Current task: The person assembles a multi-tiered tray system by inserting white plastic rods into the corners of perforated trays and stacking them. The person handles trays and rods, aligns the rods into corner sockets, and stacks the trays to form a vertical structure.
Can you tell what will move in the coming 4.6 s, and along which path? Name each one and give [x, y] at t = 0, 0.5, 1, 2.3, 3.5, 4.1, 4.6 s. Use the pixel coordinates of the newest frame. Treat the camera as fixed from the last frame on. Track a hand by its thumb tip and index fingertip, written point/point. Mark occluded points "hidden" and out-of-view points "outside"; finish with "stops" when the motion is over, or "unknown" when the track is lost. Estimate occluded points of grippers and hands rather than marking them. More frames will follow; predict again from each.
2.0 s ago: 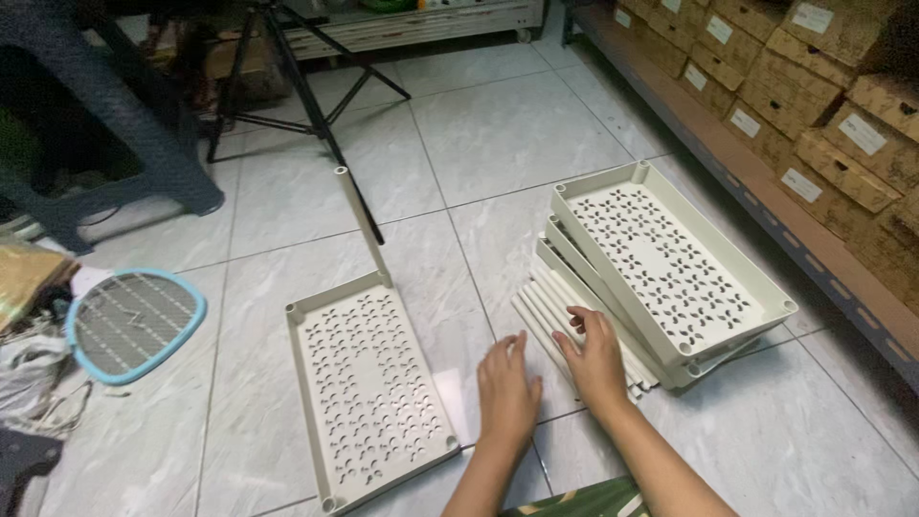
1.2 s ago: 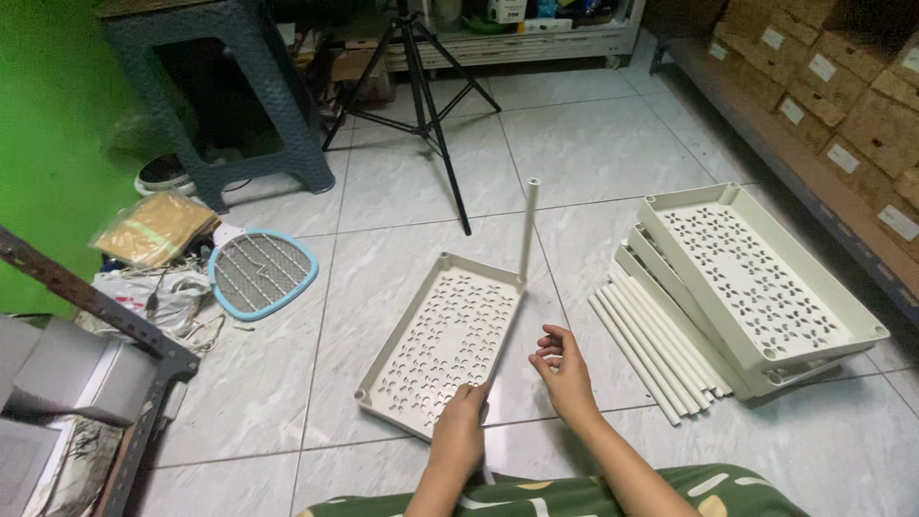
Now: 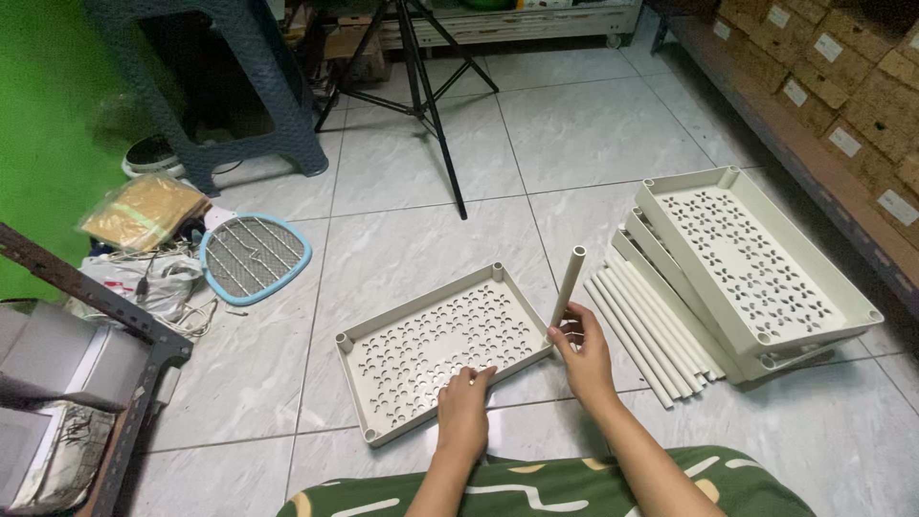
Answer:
white perforated tray: [442, 349] [434, 353] [430, 350] [424, 349] [421, 353] stops
white plastic rod: [567, 287] [551, 336] [547, 358] [542, 356] [548, 362] [542, 349] [538, 348]
left hand: [470, 404]/[492, 369] [512, 401]/[525, 381] [527, 408]/[515, 403] [519, 405]/[509, 398] stops
right hand: [549, 330]/[562, 304] [531, 365]/[543, 349] [559, 335]/[544, 355] [561, 341]/[534, 360] [569, 315]/[555, 367] [537, 346]/[548, 342] [538, 345]/[528, 341]

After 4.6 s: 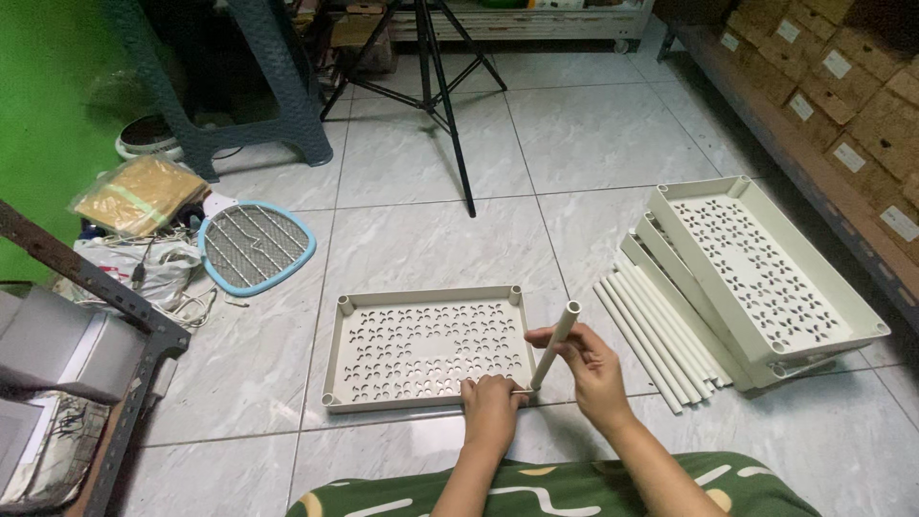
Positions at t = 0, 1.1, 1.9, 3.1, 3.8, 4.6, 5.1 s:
white perforated tray: [428, 348] [433, 349] [431, 345] [431, 345] [436, 348] [465, 336] [475, 329]
white plastic rod: [554, 346] [554, 334] [632, 290] hidden hidden hidden hidden
left hand: [525, 398]/[518, 398] [527, 399]/[522, 392] [622, 354]/[602, 311] [636, 339]/[625, 299] [489, 374]/[469, 333] [497, 390]/[456, 354] [480, 402]/[467, 344]
right hand: [557, 342]/[546, 338] [557, 336]/[545, 303] [629, 299]/[627, 272] [656, 311]/[654, 287] [526, 335]/[543, 306] [546, 383]/[554, 363] [568, 349]/[563, 321]

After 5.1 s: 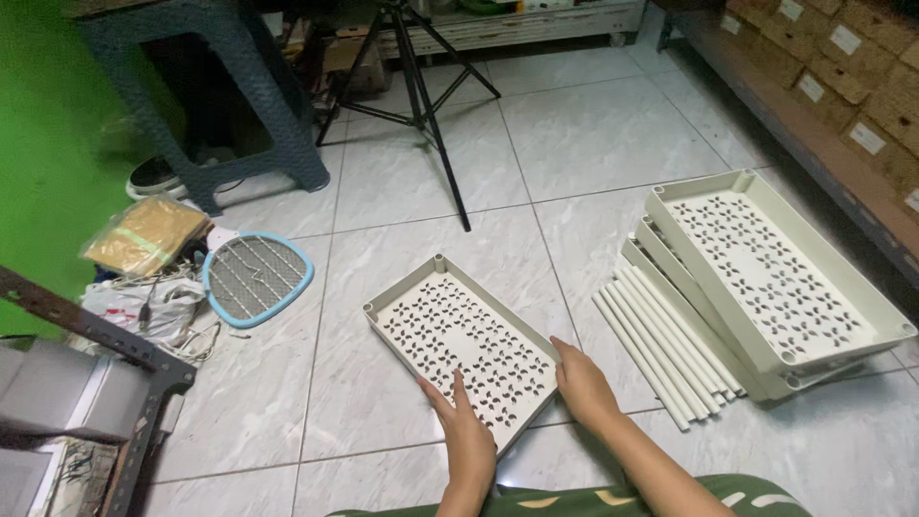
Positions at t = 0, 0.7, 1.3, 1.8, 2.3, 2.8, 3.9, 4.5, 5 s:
white perforated tray: [465, 349] [669, 244] [788, 261] [780, 262] [771, 259] [751, 262] [732, 269] [696, 279] [624, 280]
white perforated tray: [770, 267] [770, 267] [770, 267] [770, 267] [770, 267] [733, 385] [705, 379] [686, 394] [621, 395]
stack of white perforated trays: [695, 313] [695, 313] [695, 313] [695, 313] [695, 313] [746, 403] [711, 398] [685, 410] [623, 414]
bundle of white plastic rods: [662, 348] [662, 348] [662, 348] [662, 348] [662, 348] [658, 325] [632, 336] [602, 340] [537, 347]
left hand: [471, 425]/[455, 366] [643, 320]/[668, 273] [756, 330]/[785, 283] [769, 312]/[749, 269] [774, 316]/[715, 267] [733, 320]/[678, 288] [676, 322]/[641, 305] [634, 332]/[609, 307] [564, 337]/[543, 310]
right hand: [561, 364]/[555, 335] [800, 300]/[790, 265] outside/[904, 290] [889, 320]/[910, 302] [893, 309]/[874, 300] [867, 329]/[847, 316] [835, 309]/[798, 330] [780, 343]/[756, 351] [700, 341]/[681, 353]

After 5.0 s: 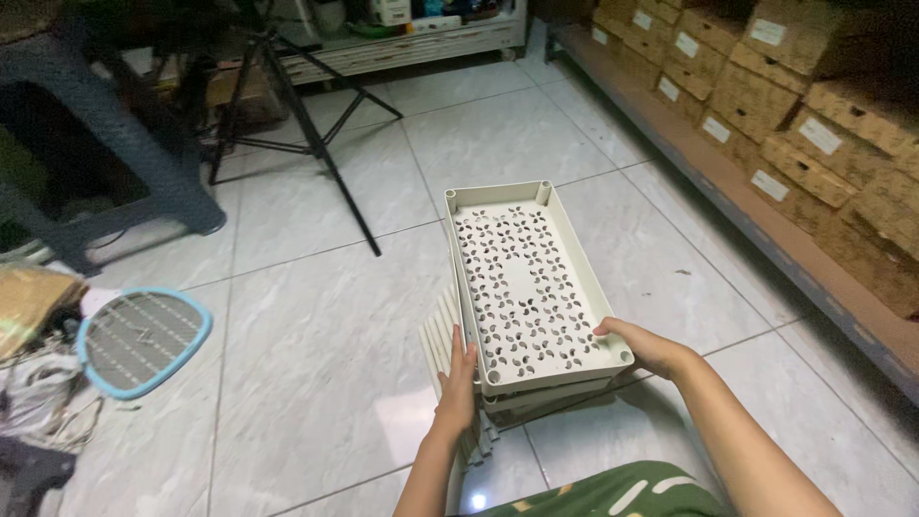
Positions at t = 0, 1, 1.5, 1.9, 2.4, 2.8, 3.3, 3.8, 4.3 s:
white perforated tray: [527, 281] [416, 308] [415, 312] [435, 311] [471, 306] [470, 303] [455, 307] stops
white perforated tray: [538, 393] [435, 427] [436, 431] [458, 428] [488, 425] [483, 420] [340, 341] stops
stack of white perforated trays: [541, 412] [440, 444] [439, 447] [461, 443] [490, 438] [487, 432] [335, 357] stops
bundle of white plastic rods: [449, 362] [338, 415] [332, 414] [333, 413] [341, 422] [339, 411] [334, 427] [345, 424] [329, 431]
left hand: [471, 348]/[453, 323] [350, 396]/[341, 368] [349, 403]/[339, 378] [370, 402]/[361, 379] [409, 395]/[393, 370] [391, 399]/[377, 376] [341, 422]/[309, 391] [334, 432]/[303, 399] [312, 436]/[292, 412]
right hand: [599, 330]/[589, 342] [489, 354]/[487, 365] [483, 352]/[492, 359] [508, 345]/[513, 358] [546, 342]/[543, 357] [540, 329]/[551, 303] [353, 410]/[351, 365] [363, 399]/[389, 363] [320, 431]/[333, 387]

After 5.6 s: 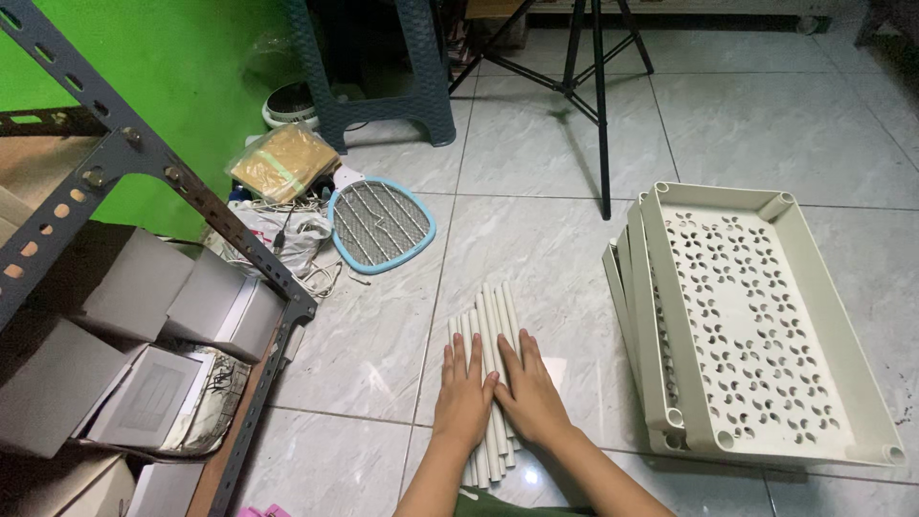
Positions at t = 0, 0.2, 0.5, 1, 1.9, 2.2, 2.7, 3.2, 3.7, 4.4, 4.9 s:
white perforated tray: [751, 316] [751, 316] [751, 316] [751, 316] [717, 313] [716, 309] stops
left hand: [495, 374]/[475, 337] [495, 372]/[474, 334] [525, 350]/[501, 313] [715, 392]/[671, 327] [668, 368]/[671, 307] [661, 367]/[664, 308] [656, 364]/[662, 306] [647, 376]/[660, 306] [651, 374]/[660, 309] stops
right hand: [494, 381]/[504, 336] [496, 379]/[510, 332] [527, 357]/[545, 305] [759, 350]/[810, 294] [784, 400]/[819, 328] [779, 400]/[816, 331] [778, 399]/[814, 329] [779, 398]/[814, 329] [773, 406]/[811, 336] [771, 403]/[814, 335] [772, 408]/[820, 337]

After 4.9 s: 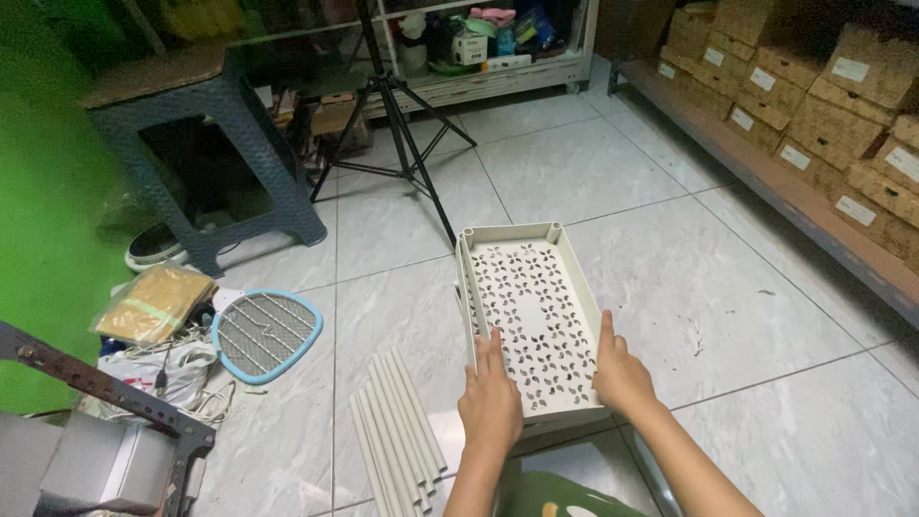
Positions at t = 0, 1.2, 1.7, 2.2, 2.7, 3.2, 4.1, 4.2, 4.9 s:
white perforated tray: [530, 314] [550, 313] [551, 313] [702, 304] [731, 336] [801, 335] stops
white perforated tray: [465, 302] [465, 302] [465, 302] [465, 302] [465, 302] [465, 302] [622, 282] [666, 292] [737, 338]
left hand: [503, 381]/[491, 331] [511, 374]/[460, 334] [501, 383]/[478, 335] [648, 367]/[624, 326] [663, 397]/[650, 362] [595, 360]/[580, 328] [578, 367]/[550, 331] [615, 369]/[586, 332] [687, 400]/[654, 362]
right hand: [603, 377]/[612, 311] [609, 374]/[599, 329] [605, 357]/[597, 320] [758, 354]/[753, 326] [774, 384]/[772, 358] [651, 358]/[652, 331] [692, 347]/[684, 311] [736, 357]/[724, 319] [801, 398]/[802, 366]

